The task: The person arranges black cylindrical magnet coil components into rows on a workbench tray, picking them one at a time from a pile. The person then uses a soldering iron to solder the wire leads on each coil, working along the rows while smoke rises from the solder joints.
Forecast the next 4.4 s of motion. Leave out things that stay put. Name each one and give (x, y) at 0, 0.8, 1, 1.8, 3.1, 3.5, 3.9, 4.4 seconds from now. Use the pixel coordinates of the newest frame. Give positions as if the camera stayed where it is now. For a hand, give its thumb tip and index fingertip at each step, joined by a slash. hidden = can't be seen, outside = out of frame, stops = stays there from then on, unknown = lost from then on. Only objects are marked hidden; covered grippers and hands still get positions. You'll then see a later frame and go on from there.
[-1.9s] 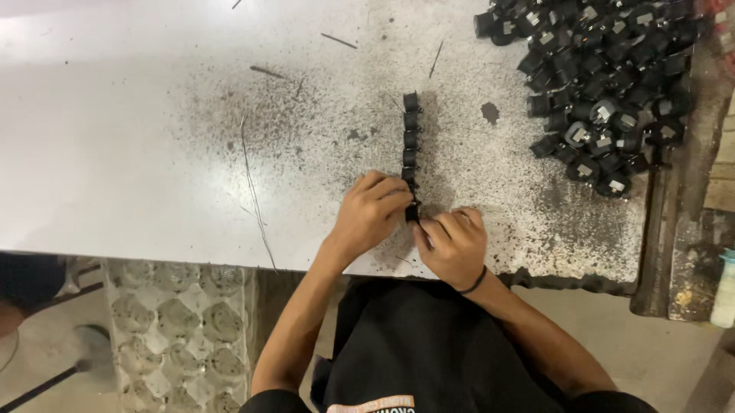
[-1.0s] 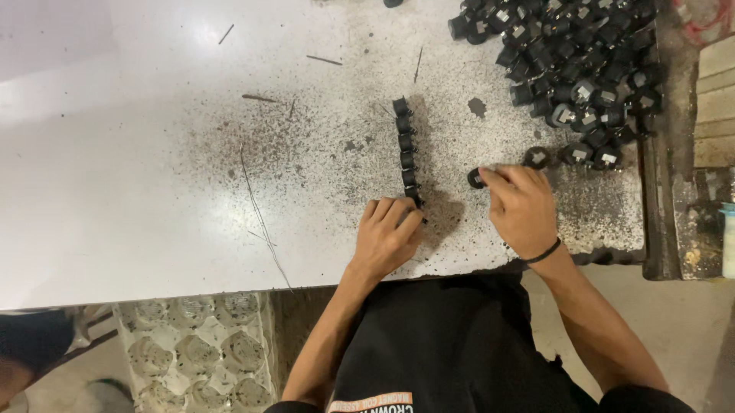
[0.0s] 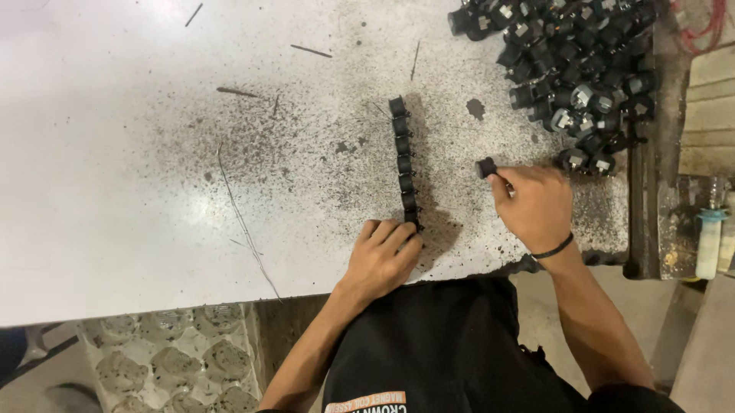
black magnet coil: (487, 168) (393, 84) hidden hidden hidden hidden hidden hidden
black magnet coil: hidden (459, 22) (451, 64) (420, 83) hidden hidden hidden hidden
black magnet coil: hidden hidden hidden hidden (483, 77) (458, 130) (428, 135) (425, 132)
left hand: (414, 253)/(420, 238) (396, 91)/(399, 70) (394, 93)/(397, 68) (417, 82)/(430, 62) (420, 127)/(438, 87) (424, 127)/(446, 80) (421, 125)/(440, 86) (427, 149)/(440, 81)
right hand: (494, 175)/(500, 172) (450, 42)/(465, 17) (447, 78)/(457, 57) (435, 128)/(440, 123) (488, 86)/(480, 77) (474, 144)/(465, 128) (443, 128)/(449, 124) (454, 171)/(460, 164)

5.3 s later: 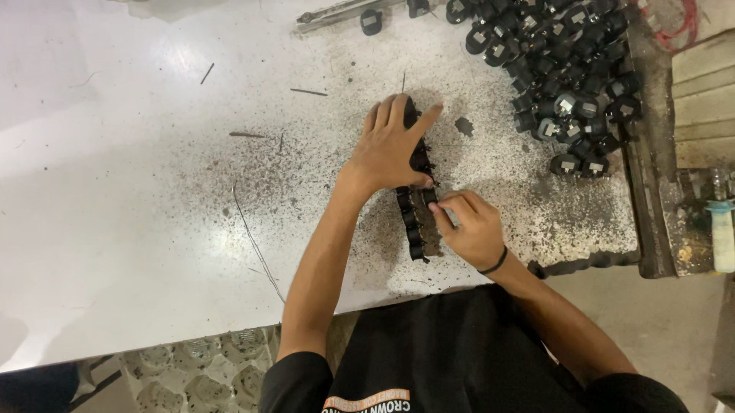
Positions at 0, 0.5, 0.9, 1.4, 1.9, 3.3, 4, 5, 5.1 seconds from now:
black magnet coil: hidden (496, 159) (437, 213) (436, 216) hidden (436, 214) stops
black magnet coil: hidden hidden hidden (478, 176) (440, 231) stops
black magnet coil: hidden hidden hidden hidden hidden (560, 173) (429, 103) stops
black magnet coil: hidden hidden hidden hidden hidden hidden (475, 40) (460, 141) (460, 133)
left hand: (429, 188)/(440, 105) (436, 188)/(432, 151) (428, 203)/(430, 200) (429, 223)/(431, 214) (431, 222)/(432, 218) (434, 255)/(438, 245) (401, 109)/(404, 89) (420, 99)/(429, 80) (425, 105)/(435, 89)
right hand: (432, 207)/(444, 206) (494, 171)/(502, 160) (439, 229)/(444, 220) (465, 181)/(476, 172) (446, 242)/(446, 232) (557, 189)/(557, 171) (467, 63)/(469, 55) (447, 146)/(460, 132) (447, 140)/(458, 124)

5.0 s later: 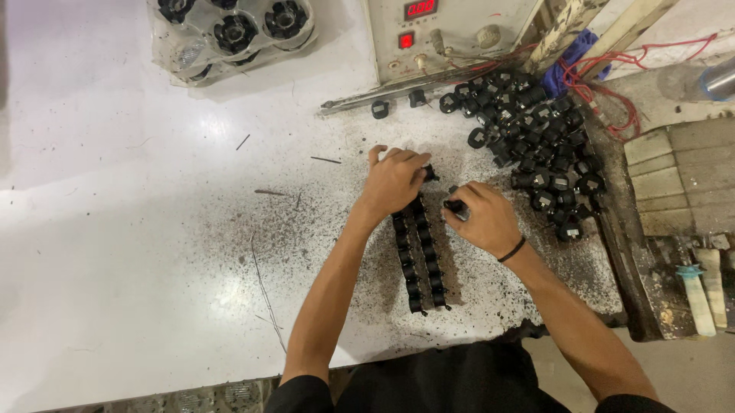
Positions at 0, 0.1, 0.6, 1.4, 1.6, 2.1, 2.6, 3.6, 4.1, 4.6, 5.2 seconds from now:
black magnet coil: (455, 208) (455, 201) (437, 184) hidden hidden hidden hidden hidden (436, 187) stops
black magnet coil: hidden hidden hidden (479, 183) (444, 204) (435, 191) hidden hidden (440, 202) stops
black magnet coil: hidden hidden hidden hidden hidden (495, 147) (463, 212) (439, 210) hidden hidden (444, 217)
black magnet coil: hidden hidden hidden hidden hidden hidden hidden (490, 190) (451, 240) (448, 232) (448, 232)
black magnet coil: hidden hidden hidden hidden hidden hidden hidden hidden (485, 188) (485, 186) (451, 246)
left hand: (420, 172)/(428, 157) (425, 176)/(433, 164) (427, 174)/(437, 162) (434, 188)/(444, 172) (435, 187)/(444, 173) (437, 207)/(445, 172) (437, 207)/(447, 171) (440, 225)/(446, 170) (438, 225)/(439, 217) (437, 222)/(440, 214) (441, 238)/(444, 232)
right hand: (444, 211)/(455, 200) (443, 206)/(453, 193) (439, 182)/(447, 186) (460, 185)/(469, 177) (442, 207)/(451, 201) (481, 159)/(481, 143) (472, 214)/(469, 208) (485, 205)/(480, 186) (457, 257)/(457, 237) (480, 205)/(482, 193) (449, 250)/(457, 249)

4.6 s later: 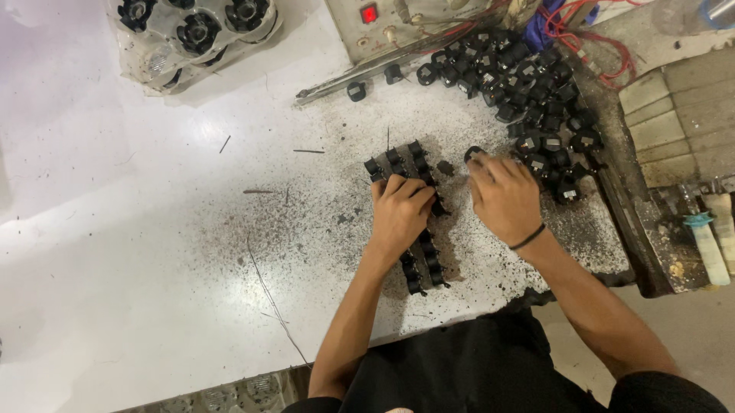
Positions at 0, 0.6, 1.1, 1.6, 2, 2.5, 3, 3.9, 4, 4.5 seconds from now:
black magnet coil: (474, 156) (446, 223) stops
black magnet coil: hidden hidden hidden (530, 174) (453, 258) stops
black magnet coil: hidden hidden hidden hidden hidden (541, 194) (453, 277) (459, 274) stops
black magnet coil: hidden hidden hidden hidden hidden hidden (565, 196) (472, 196) (458, 180) (458, 183)
left hand: (429, 200)/(431, 190) (435, 215)/(437, 209) (442, 231)/(441, 226) (439, 231)/(442, 227) (449, 247)/(448, 241) (449, 264)/(448, 259) (449, 266)/(449, 261) (459, 287)/(462, 277) (457, 290)/(461, 278) (455, 291)/(457, 280)
right hand: (471, 177)/(472, 164) (445, 226)/(454, 223) (469, 251)/(473, 246) (525, 176)/(524, 182) (459, 273)/(463, 271) (533, 198)/(539, 196) (470, 301)/(464, 293) (475, 201)/(480, 193) (460, 187)/(469, 183) (493, 280)/(496, 275)

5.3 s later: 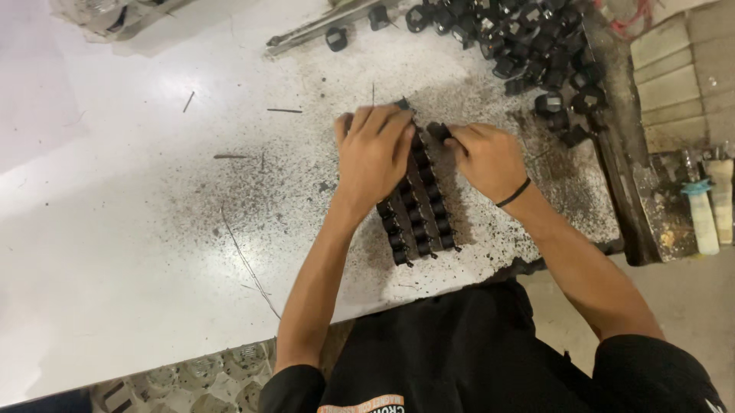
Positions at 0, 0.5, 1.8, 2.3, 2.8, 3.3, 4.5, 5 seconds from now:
black magnet coil: (438, 132) (426, 101) stops
black magnet coil: hidden (462, 34) (432, 116) stops
black magnet coil: hidden hidden (467, 87) (439, 136) (435, 124) hidden hidden hidden
black magnet coil: hidden hidden hidden hidden (469, 71) (446, 148) stops
black magnet coil: hidden hidden hidden hidden hidden hidden (480, 153) (452, 182)
left hand: (407, 132)/(406, 119) (406, 109)/(408, 93) (419, 100)/(427, 74) (434, 121)/(445, 95) (439, 143)/(444, 100) (437, 143)/(444, 104) (447, 181)/(461, 90) (450, 179)/(458, 93)
right hand: (451, 140)/(451, 131) (452, 48)/(470, 17) (459, 93)/(456, 71) (445, 144)/(448, 139) (469, 78)/(473, 71) (459, 127)/(463, 130) (476, 163)/(486, 149) (494, 143)/(512, 134)

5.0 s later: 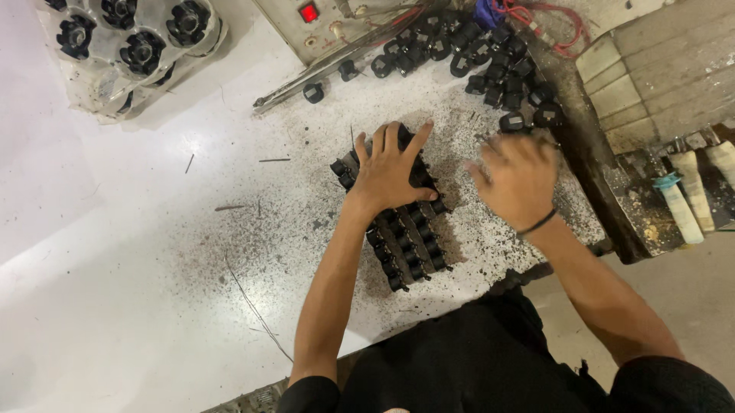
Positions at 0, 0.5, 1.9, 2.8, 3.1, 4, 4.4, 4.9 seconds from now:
black magnet coil: hidden (473, 198) (444, 222) (443, 221) (443, 221) hidden hidden hidden
black magnet coil: hidden hidden (533, 176) (462, 251) stops
black magnet coil: hidden hidden (546, 117) (546, 117) (547, 117) (424, 120) (423, 123) hidden
black magnet coil: hidden hidden hidden hidden hidden (457, 130) (442, 151) (427, 134)
left hand: (436, 202)/(430, 124) (436, 212)/(435, 207) (443, 234)/(446, 226) (451, 250)/(453, 243) (442, 239)/(444, 230) (424, 129)/(423, 109) (421, 125)/(425, 111) (427, 142)/(432, 113)
right hand: (470, 164)/(486, 154) (487, 210)/(474, 191) (518, 195)/(516, 172) (469, 250)/(477, 248) (560, 137)/(560, 129) (458, 140)/(462, 121) (447, 155)/(453, 150) (463, 94)/(455, 85)

